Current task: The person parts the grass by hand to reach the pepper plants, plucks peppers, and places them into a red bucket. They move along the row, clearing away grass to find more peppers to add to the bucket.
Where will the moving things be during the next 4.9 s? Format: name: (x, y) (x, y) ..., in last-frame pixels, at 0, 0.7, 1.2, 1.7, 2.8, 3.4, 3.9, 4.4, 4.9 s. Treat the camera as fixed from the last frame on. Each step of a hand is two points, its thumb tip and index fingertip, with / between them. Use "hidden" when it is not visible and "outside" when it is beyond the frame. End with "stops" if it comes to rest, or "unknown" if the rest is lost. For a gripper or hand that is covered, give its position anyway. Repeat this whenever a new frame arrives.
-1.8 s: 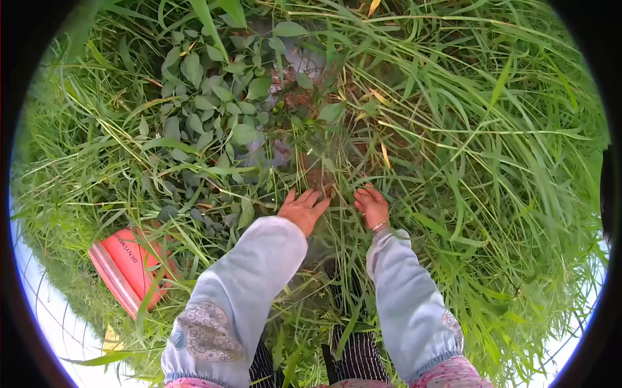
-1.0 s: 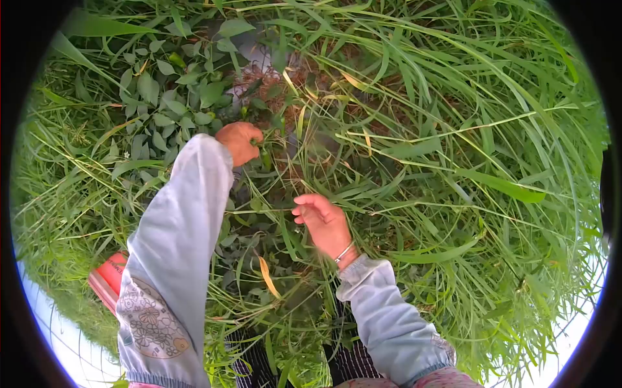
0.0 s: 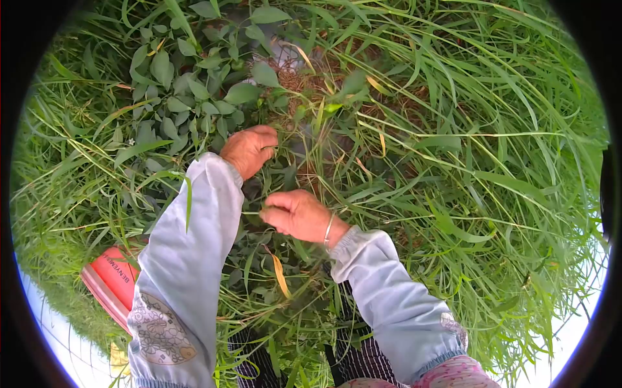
bunch of green peppers: hidden (295, 152) (292, 211) (357, 155) (320, 189) (322, 217) (314, 239) (254, 243) (244, 246)
left hand: (268, 154)/(275, 144) (267, 159)/(279, 142) (260, 163)/(268, 144) (268, 178)/(281, 165) (299, 189)/(312, 161) (295, 228)/(302, 203) (286, 223)/(303, 210) (279, 90)/(288, 78) (224, 119)/(234, 102)
right hand: (268, 206)/(270, 207) (299, 162)/(304, 151) (289, 224)/(293, 202) (340, 160)/(344, 155) (319, 191)/(326, 175) (307, 219)/(305, 212) (336, 222)/(317, 224) (248, 251)/(242, 246) (234, 253)/(229, 250)

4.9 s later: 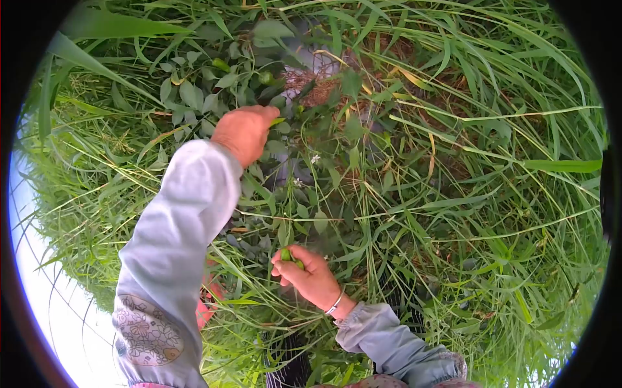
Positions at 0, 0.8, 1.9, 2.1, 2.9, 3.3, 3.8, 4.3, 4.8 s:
bunch of green peppers: (290, 257) (295, 250) (303, 242) (296, 242) (292, 262) (292, 247) (293, 254) (325, 235) (287, 271)
slender green peppers: (276, 122) hidden (279, 85) (279, 42) (264, 227) hidden hidden hidden hidden
left hand: (263, 134)/(270, 116) (253, 157)/(255, 142) (263, 85)/(273, 73) (288, 54)/(289, 46) (273, 222)/(267, 210) (293, 256)/(281, 231) (283, 274)/(278, 266) (276, 302)/(266, 302) (231, 250)/(224, 241)
right hand: (279, 264)/(274, 261) (283, 257)/(280, 256) (290, 248)/(286, 246) (287, 248)/(282, 246) (292, 242)/(281, 227) (300, 244)/(286, 231) (298, 241)/(291, 235) (334, 222)/(322, 223) (291, 256)/(282, 257)

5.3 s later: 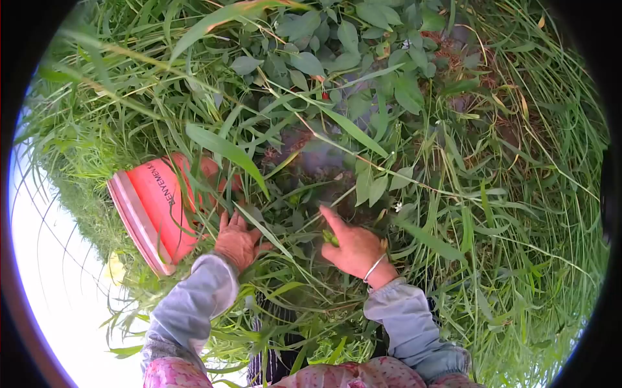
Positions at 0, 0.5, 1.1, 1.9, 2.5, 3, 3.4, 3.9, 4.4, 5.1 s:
bunch of green peppers: (330, 238) (326, 237) (326, 237) (327, 237) (358, 228) (404, 200) (395, 209) (393, 209) (386, 217) (402, 224)
handful of green and red peppers: hidden hidden hidden hidden hidden (346, 238) (342, 233) (332, 225) hidden hidden
left hand: (268, 244)/(266, 224) (291, 130)/(295, 117) (270, 76)/(277, 71) (327, 139)/(326, 115) (330, 171)/(329, 158) (324, 205)/(349, 197) (344, 256)/(344, 195) (330, 251)/(322, 223) (353, 250)/(354, 254) (328, 115)/(325, 107)
right hand: (329, 245)/(328, 210) (324, 246)/(327, 210) (322, 246)/(328, 206) (324, 249)/(331, 208) (355, 215)/(346, 191) (408, 179)/(383, 175) (400, 184)/(380, 180) (399, 184)/(383, 181) (391, 191)/(375, 190) (404, 203)/(396, 194)

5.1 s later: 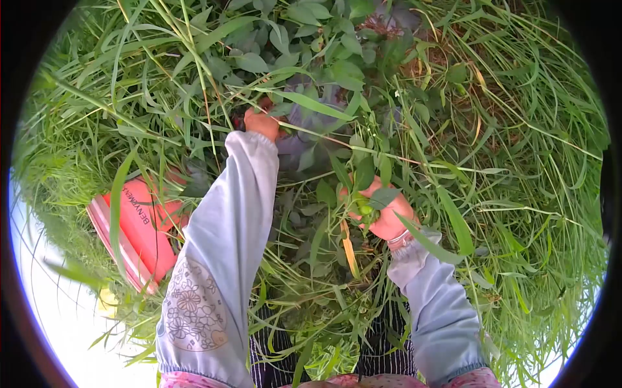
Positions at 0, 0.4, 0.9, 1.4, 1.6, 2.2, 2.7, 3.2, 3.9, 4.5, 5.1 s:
bunch of green peppers: (364, 208) (361, 210) (357, 208) (349, 215) (345, 215) (320, 146) (315, 136) (379, 158) (352, 140) hidden hidden
handful of green and red peppers: hidden hidden (189, 155) (228, 111) (223, 109) (207, 105) (190, 102) hidden hidden hidden hidden
leafy pepper plant: (306, 44) (306, 44) (306, 44) (306, 44) (306, 44) (306, 44) (306, 44) (314, 67) (298, 90) (293, 105) (322, 119)
left hand: (283, 114)/(280, 107) (282, 95)/(285, 94) (198, 132)/(202, 143) (237, 76)/(242, 68) (245, 68)/(243, 56) (249, 152)/(249, 127) (210, 69)/(234, 49) (208, 214)/(216, 207) (253, 216)/(253, 197) (325, 253)/(317, 230) (249, 250)/(252, 242)
right hand: (363, 186)/(354, 179) (361, 188)/(348, 177) (356, 188)/(343, 181) (348, 200)/(345, 192) (342, 203)/(341, 193) (309, 126)/(302, 115) (318, 115)/(301, 111) (378, 141)/(354, 138) (357, 145)/(333, 135) (329, 201)/(331, 184) (391, 207)/(380, 186)

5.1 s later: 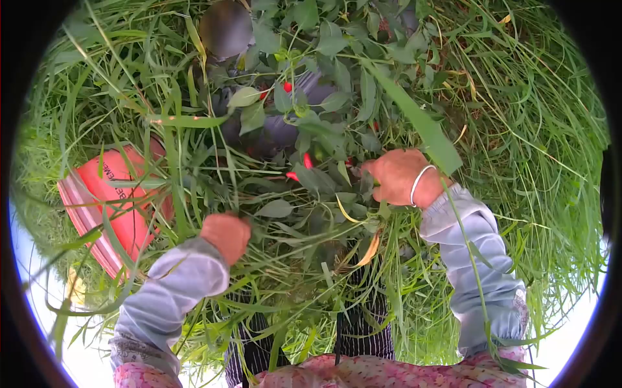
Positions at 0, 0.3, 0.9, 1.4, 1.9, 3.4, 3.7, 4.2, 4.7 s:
leafy pepper plant: (326, 102) (330, 112) (339, 109) (334, 107) (332, 107) (324, 121) (327, 122) (328, 121) (321, 120)
left hand: (236, 229)/(238, 221) (239, 226)/(246, 201) (321, 189)/(325, 172) (308, 191)/(317, 158) (324, 207)/(317, 193) (257, 144)/(256, 140) (238, 166)/(238, 161) (245, 178)/(247, 172) (237, 187)/(241, 174)
right hand: (382, 192)/(372, 172) (394, 195)/(377, 175) (390, 198)/(372, 178) (387, 197)/(371, 178) (381, 195)/(365, 174) (363, 196)/(345, 177) (360, 195)/(340, 175) (349, 195)/(334, 174) (350, 199)/(338, 176)

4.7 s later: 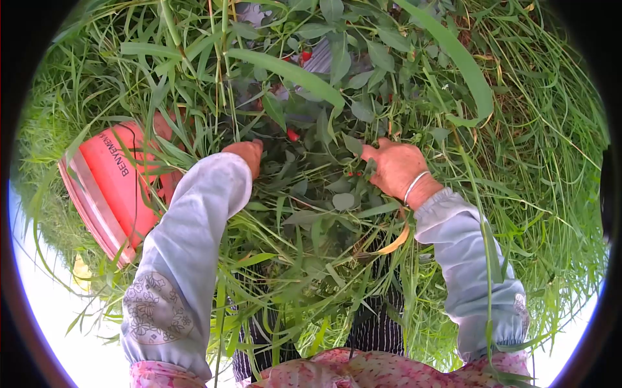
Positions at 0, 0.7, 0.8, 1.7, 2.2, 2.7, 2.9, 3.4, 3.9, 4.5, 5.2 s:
handful of green and red peppers: hidden hidden hidden (208, 162) hidden hidden hidden hidden hidden hidden (130, 250)
leafy pepper plant: (350, 87) (343, 89) (344, 88) (347, 97) (346, 99) (347, 96) (349, 98) (349, 99) (347, 104) (348, 99) (342, 81)
left hand: (250, 165)/(255, 152) (248, 188)/(244, 173) (245, 192)/(241, 180) (222, 130)/(221, 121) (233, 188)/(234, 180) (261, 221)/(260, 209) (271, 222)/(274, 212) (254, 204)/(243, 190) (244, 198)/(237, 190) (265, 204)/(260, 195) (119, 239)/(121, 217)

